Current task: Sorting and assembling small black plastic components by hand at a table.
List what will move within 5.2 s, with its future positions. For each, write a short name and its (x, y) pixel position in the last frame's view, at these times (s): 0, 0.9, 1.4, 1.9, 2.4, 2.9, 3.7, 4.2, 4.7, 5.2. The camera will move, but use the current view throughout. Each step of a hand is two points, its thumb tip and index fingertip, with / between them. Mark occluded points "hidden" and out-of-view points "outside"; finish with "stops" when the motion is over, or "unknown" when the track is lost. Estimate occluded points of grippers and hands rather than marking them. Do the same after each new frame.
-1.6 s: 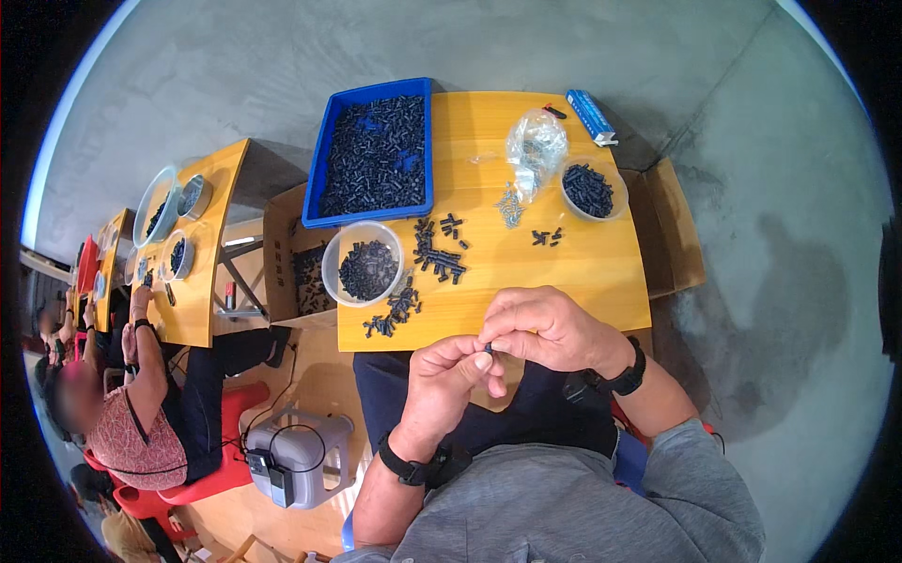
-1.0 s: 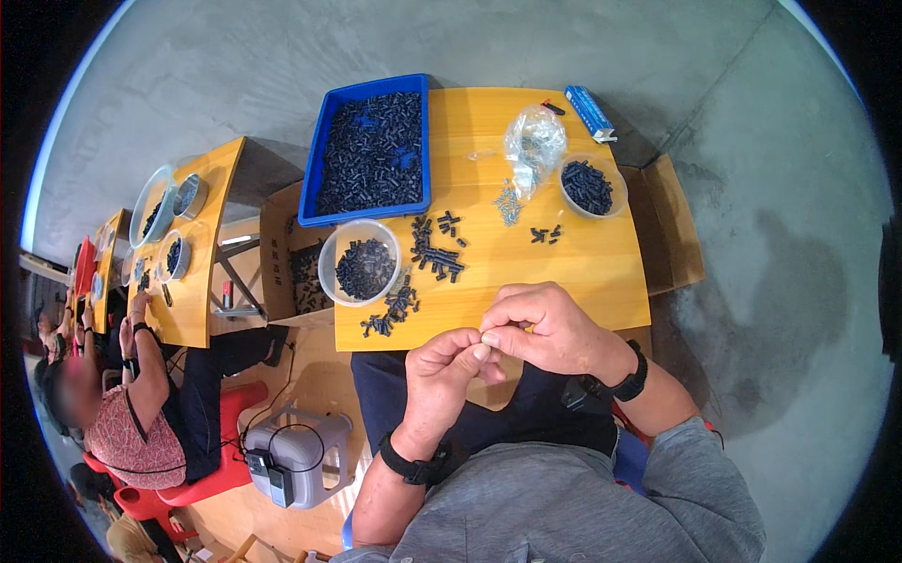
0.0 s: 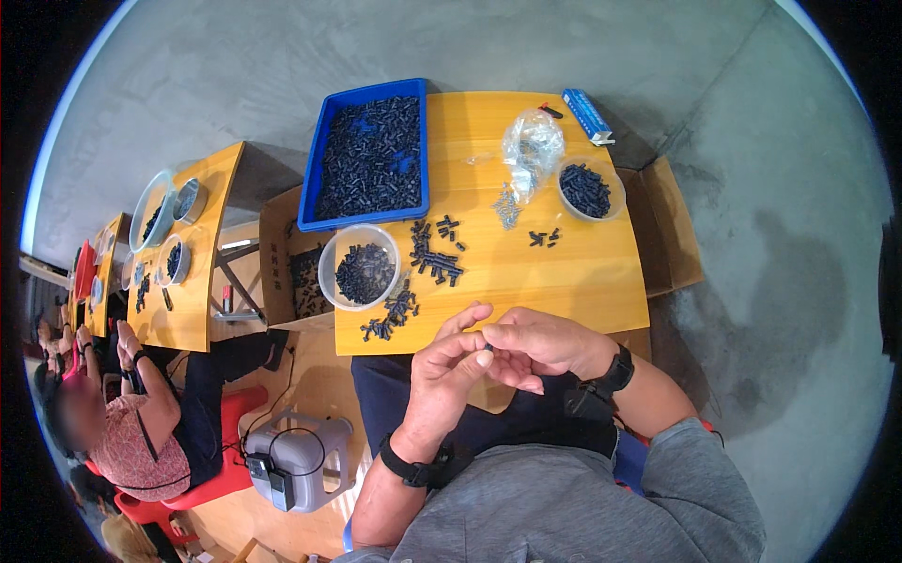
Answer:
small black plastic tube: (461, 246) (461, 246) (461, 246) (461, 246) (460, 246) (465, 264) (470, 327) (465, 329) (461, 331) (457, 332)
left hand: (490, 356)/(496, 349) (491, 374)/(499, 369) (487, 351)/(481, 325) (463, 333)/(463, 325) (451, 326)/(454, 323) (453, 321)/(455, 310) (454, 320)/(466, 320) (450, 332)/(457, 334) (451, 337)/(458, 337) (457, 338)/(461, 335)
right hand: (489, 319)/(500, 375) (473, 353)/(499, 382) (552, 246)/(555, 275) (560, 200)/(567, 201) (464, 255)/(469, 249) (473, 273)/(471, 274) (471, 332)/(472, 327) (519, 252)/(519, 242) (511, 246)/(507, 233) (492, 247)/(495, 247)

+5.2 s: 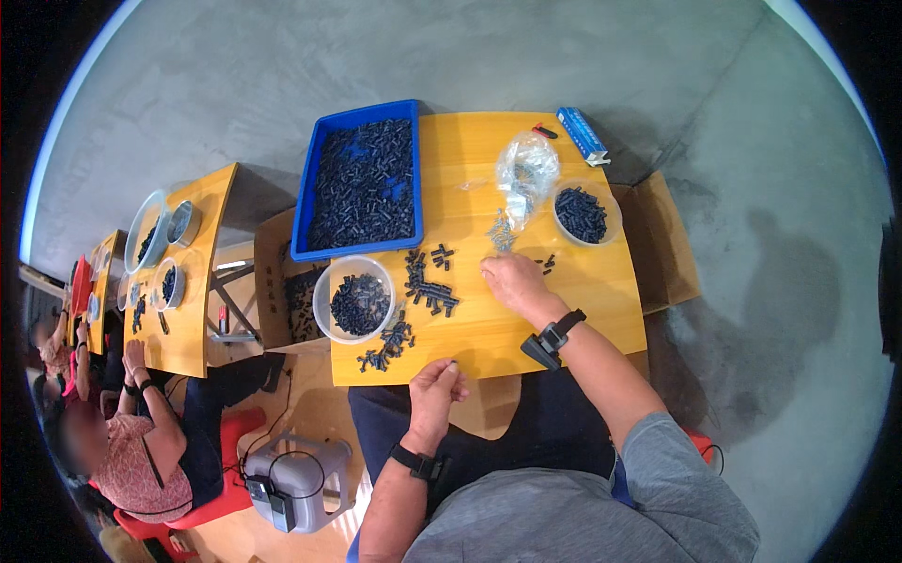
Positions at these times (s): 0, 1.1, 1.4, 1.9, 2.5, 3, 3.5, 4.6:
small black plastic tube: (454, 363) (474, 371) (474, 380) (476, 387) (471, 389) (475, 389) (477, 391) (483, 390)
left hand: (453, 367)/(458, 363) (468, 373)/(478, 367) (471, 378)/(481, 372) (472, 385)/(480, 378) (474, 387)/(480, 378) (475, 388)/(484, 381) (477, 388)/(486, 384) (481, 391)/(484, 389)
right hand: (488, 274)/(491, 273) (491, 361)/(486, 364) (489, 369)/(482, 370) (490, 381)/(485, 379) (483, 382)/(476, 380) (492, 383)/(488, 380) (489, 389)/(484, 386) (533, 273)/(530, 271)

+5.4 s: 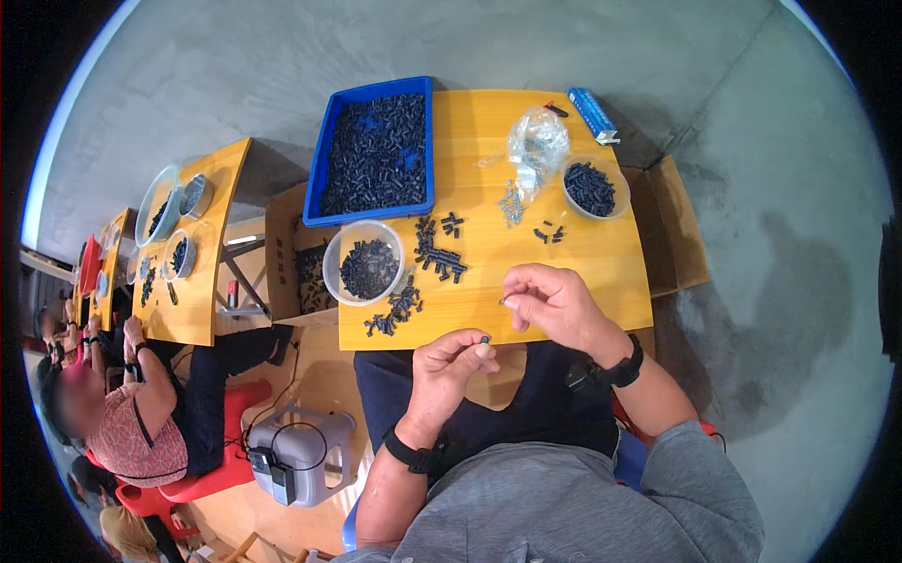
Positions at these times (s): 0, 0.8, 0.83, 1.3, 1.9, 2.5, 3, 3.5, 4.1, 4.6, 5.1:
small black plastic tube: (485, 341) (485, 347) (485, 347) (484, 348) hidden hidden (491, 343) (492, 343) (489, 343) (486, 336) (499, 357)
small black plastic cap: (502, 301) (489, 344) (489, 344) hidden hidden hidden hidden hidden hidden hidden hidden
left hand: (484, 348)/(488, 340) (484, 357)/(492, 350) (483, 356)/(492, 350) (483, 355)/(493, 351) (491, 350)/(499, 343) (491, 350)/(501, 344) (493, 348)/(500, 345) (493, 349)/(500, 346) (485, 347)/(496, 343) (487, 348)/(490, 337) (500, 366)/(509, 364)
right hand: (512, 298)/(509, 298) (500, 338)/(489, 335) (500, 338)/(489, 336) (497, 348)/(487, 343) (501, 343)/(493, 338) (503, 339)/(494, 340) (504, 334)/(495, 336) (502, 334)/(495, 339) (493, 335)/(494, 337) (503, 312)/(498, 359) (499, 326)/(508, 380)

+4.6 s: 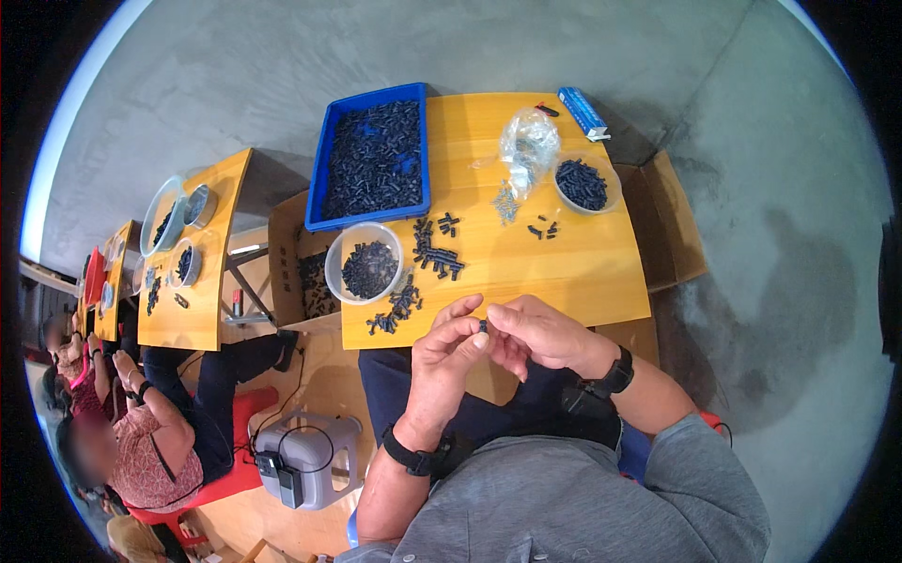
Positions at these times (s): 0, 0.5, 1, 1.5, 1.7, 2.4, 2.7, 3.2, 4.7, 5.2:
small black plastic tube: (482, 327) (495, 347) hidden hidden hidden hidden hidden hidden hidden hidden
left hand: (483, 338)/(486, 328) (497, 356)/(505, 353) (500, 363)/(510, 357) (487, 362)/(494, 347) (490, 346)/(488, 320) (450, 318)/(453, 313) (451, 317)/(456, 312) (453, 311)/(456, 305) (452, 315)/(458, 315) (456, 316)/(460, 315)
right hand: (496, 302)/(495, 349) (494, 316)/(505, 369) (478, 336)/(507, 379) (472, 343)/(487, 365) (528, 260)/(540, 286) (498, 252)/(500, 249) (470, 271)/(469, 261) (476, 273)/(476, 272) (510, 237)/(515, 240) (507, 227)/(512, 231)

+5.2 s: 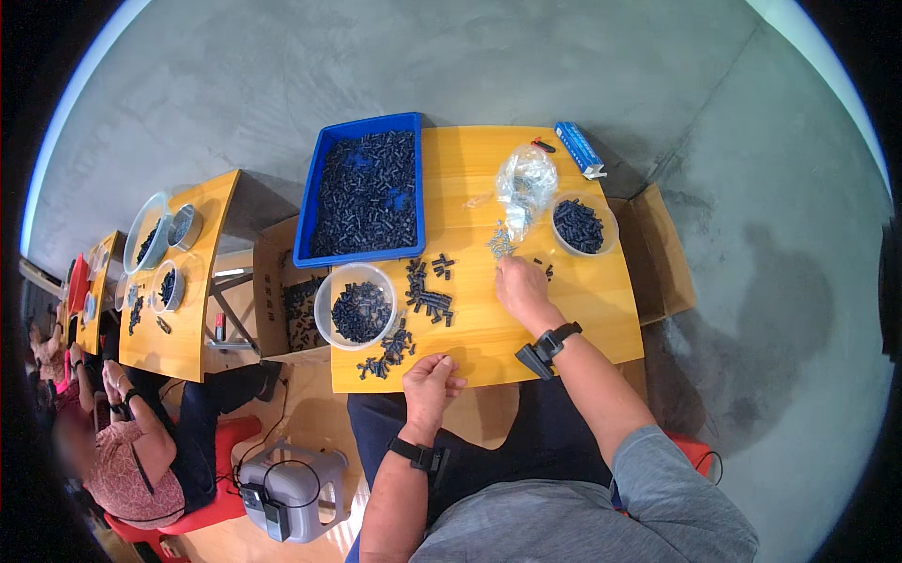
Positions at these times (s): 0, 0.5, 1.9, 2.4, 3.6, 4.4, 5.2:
small black plastic tube: hidden hidden (447, 358) hidden (462, 360) (475, 391) (478, 395)
tiny metal spring: hidden hidden hidden hidden (476, 315) (480, 395) hidden
right hand: (501, 269)/(506, 272) (503, 281)/(503, 287) (473, 273)/(476, 274) (491, 268)/(489, 266) (482, 313)/(479, 318) (494, 390)/(490, 395) (497, 405)/(494, 405)

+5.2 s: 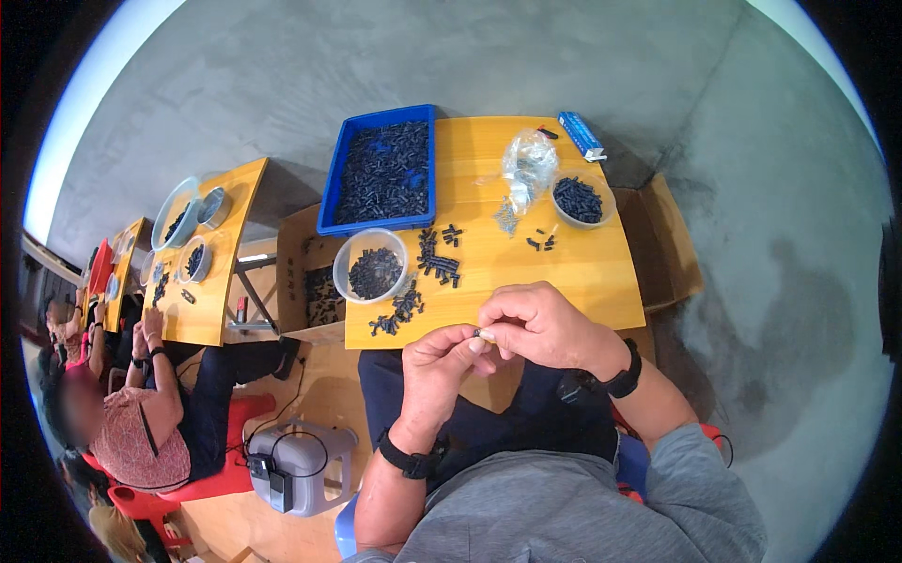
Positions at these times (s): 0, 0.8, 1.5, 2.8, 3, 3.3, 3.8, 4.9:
small black plastic cap: hidden hidden hidden hidden hidden (524, 264) (482, 309) (481, 317)
left hand: (480, 340)/(486, 332) (491, 346)/(499, 341) (492, 347)/(499, 345) (483, 332)/(487, 328) stops
right hand: (491, 334)/(489, 335) (507, 342)/(505, 339) (505, 345)/(501, 341) (543, 253)/(547, 255) (544, 254)/(549, 254) (528, 265)/(525, 264) (490, 307)/(484, 303) (492, 313)/(479, 311)

